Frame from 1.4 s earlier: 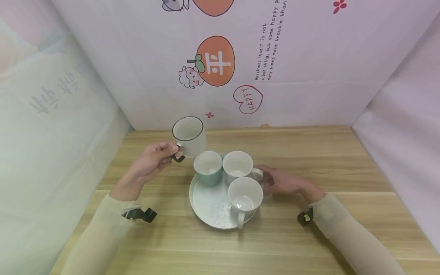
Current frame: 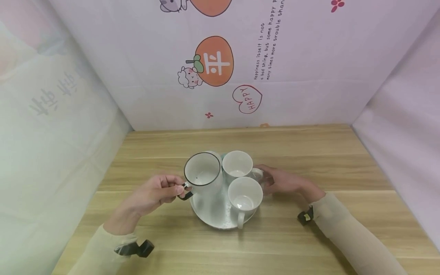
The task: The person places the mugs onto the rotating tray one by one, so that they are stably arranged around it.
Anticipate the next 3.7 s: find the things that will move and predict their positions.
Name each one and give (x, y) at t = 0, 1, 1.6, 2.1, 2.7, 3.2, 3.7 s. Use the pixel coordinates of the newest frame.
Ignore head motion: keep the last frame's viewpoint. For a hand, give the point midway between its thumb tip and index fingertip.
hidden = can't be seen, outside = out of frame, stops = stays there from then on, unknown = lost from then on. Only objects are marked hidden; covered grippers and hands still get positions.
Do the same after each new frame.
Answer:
white mug with black rim and handle: (204, 175) (209, 194) (212, 196) stops
left hand: (188, 193) (192, 208) (197, 207) (199, 205) (197, 203) (197, 197) (198, 195)

